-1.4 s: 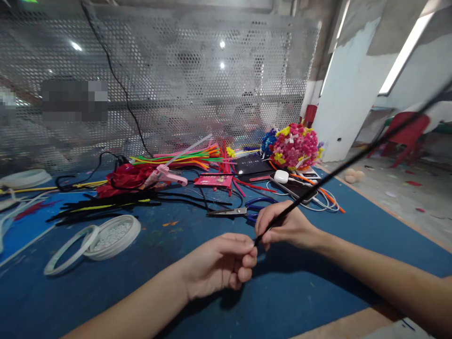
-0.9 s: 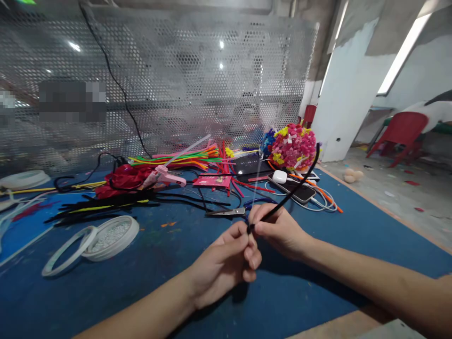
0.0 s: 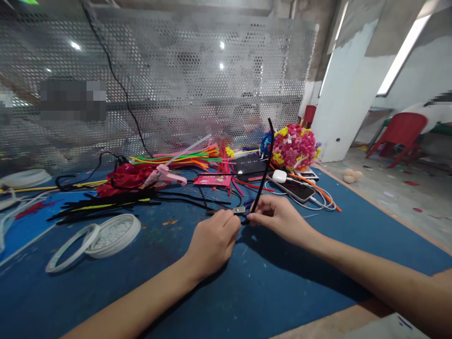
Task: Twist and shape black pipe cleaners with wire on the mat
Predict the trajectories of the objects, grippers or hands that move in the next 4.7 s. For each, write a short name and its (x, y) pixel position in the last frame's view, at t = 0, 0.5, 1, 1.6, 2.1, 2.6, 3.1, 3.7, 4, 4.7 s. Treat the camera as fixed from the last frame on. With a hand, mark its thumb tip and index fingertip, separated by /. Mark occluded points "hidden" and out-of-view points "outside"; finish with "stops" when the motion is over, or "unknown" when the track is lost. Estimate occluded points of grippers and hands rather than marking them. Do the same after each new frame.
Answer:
black pipe cleaner with thin wire: (265, 176) (248, 219) (248, 220) (247, 218) (246, 222) (248, 219) (276, 200) (247, 221) (246, 221) (244, 216)
left hand: (236, 227)/(237, 235) (238, 226)/(236, 236) (236, 222)/(235, 232) (235, 223)/(233, 234) (236, 225)/(235, 235) (235, 223)/(236, 232) (234, 224)/(234, 232) (236, 223)/(236, 230) (235, 223)/(235, 231) (232, 217)/(231, 226)
right hand: (246, 217)/(253, 216) (255, 223)/(247, 224) (254, 225)/(244, 223) (256, 206)/(247, 215) (261, 218)/(248, 222) (257, 222)/(250, 221) (259, 200)/(251, 216) (265, 219)/(251, 224) (258, 224)/(256, 225) (257, 222)/(249, 220)

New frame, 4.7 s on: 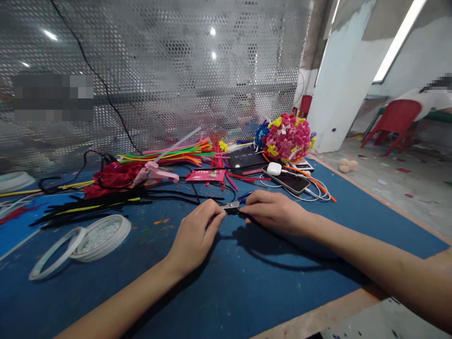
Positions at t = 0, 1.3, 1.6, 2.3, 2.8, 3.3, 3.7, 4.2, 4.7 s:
black pipe cleaner with thin wire: (235, 213) (248, 187) (240, 218) (306, 197) (244, 219) (245, 186) (235, 218) (244, 219) (244, 195)
left hand: (223, 214)/(222, 223) (233, 216)/(236, 230) (233, 220)/(238, 232) (234, 224)/(240, 231) (234, 223)/(239, 232) (233, 230)/(238, 236) (230, 225)/(235, 232) (231, 226)/(239, 231) (231, 227)/(236, 235)
right hand: (248, 218)/(241, 216) (249, 215)/(238, 210) (253, 217)/(242, 222) (243, 219)/(259, 222) (252, 222)/(243, 222) (239, 218)/(244, 210) (245, 218)/(237, 220) (243, 221)/(242, 222) (245, 216)/(242, 218)

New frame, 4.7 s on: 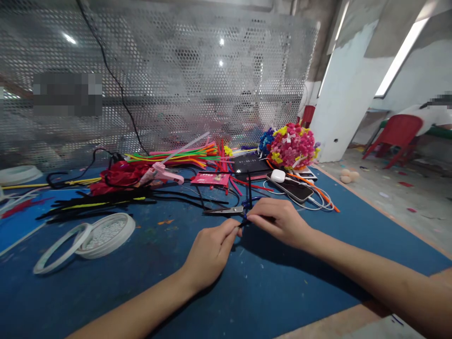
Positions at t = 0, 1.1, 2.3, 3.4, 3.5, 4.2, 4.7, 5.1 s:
black pipe cleaner with thin wire: (250, 200) (252, 196) (257, 190) (233, 209) (244, 207) (259, 205) (262, 194) (246, 223)
left hand: (237, 230)/(241, 239) (237, 236)/(240, 236) (244, 238)/(244, 245) (240, 240)/(243, 245) (239, 237)/(242, 243) (237, 231)/(240, 236) (243, 234)/(242, 243) (238, 230)/(240, 238)
right hand: (252, 220)/(248, 222) (248, 218)/(253, 222) (248, 223)/(257, 234) (247, 221)/(253, 226) (248, 222)/(255, 231) (250, 218)/(253, 234) (244, 230)/(253, 237) (253, 226)/(246, 226)

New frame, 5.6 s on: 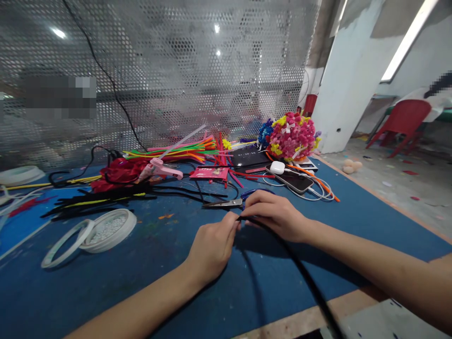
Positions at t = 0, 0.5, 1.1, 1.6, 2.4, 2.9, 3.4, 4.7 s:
black pipe cleaner with thin wire: (286, 249) (242, 218) (285, 186) (243, 215) (257, 191) (241, 216) (239, 212) (259, 207)
left hand: (235, 223)/(238, 230) (236, 224)/(239, 230) (234, 223)/(237, 231) (232, 221)/(236, 229) (234, 224)/(236, 233) (232, 223)/(236, 231) (229, 216)/(233, 225) (233, 223)/(237, 223)
right hand: (250, 219)/(243, 221) (247, 218)/(245, 217) (250, 216)/(246, 221) (251, 220)/(246, 219) (244, 208)/(253, 213) (247, 213)/(254, 217) (255, 209)/(247, 213) (243, 217)/(246, 222)

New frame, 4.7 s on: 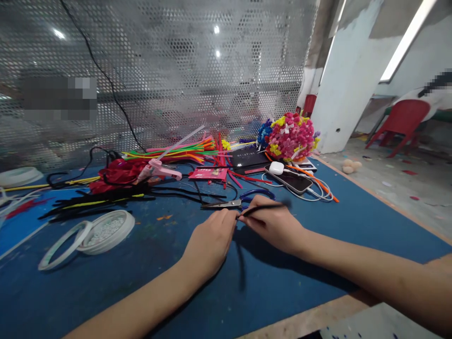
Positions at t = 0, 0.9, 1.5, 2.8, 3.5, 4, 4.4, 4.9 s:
black pipe cleaner with thin wire: (258, 208) (244, 235) (244, 217) (242, 218) (254, 205) (255, 192) (258, 187) (261, 195)
left hand: (232, 224)/(236, 224) (232, 227)/(236, 235) (235, 227)/(237, 234) (235, 224)/(236, 229) (232, 222)/(234, 227) (233, 220)/(235, 227) (234, 220)/(235, 222) (231, 222)/(236, 217)
right hand: (242, 218)/(245, 223) (244, 228)/(241, 228) (242, 212)/(246, 217) (247, 221)/(247, 223) (249, 215)/(244, 220) (249, 209)/(251, 217) (246, 208)/(248, 211) (250, 219)/(242, 217)

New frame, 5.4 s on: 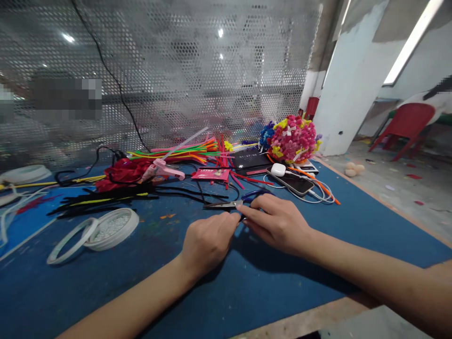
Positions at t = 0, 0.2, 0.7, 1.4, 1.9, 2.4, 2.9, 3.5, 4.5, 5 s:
black pipe cleaner with thin wire: (242, 218) (241, 217) (247, 235) (247, 220) (246, 226) (247, 222) (249, 230) (252, 202) (264, 206) (257, 198)
right hand: (248, 219)/(238, 212) (253, 222)/(240, 223) (247, 234)/(243, 227) (255, 226)/(250, 227) (253, 235)/(250, 236) (247, 218)/(245, 219) (251, 224)/(242, 223) (245, 213)/(255, 213) (251, 212)/(250, 225) (246, 208)/(259, 176)

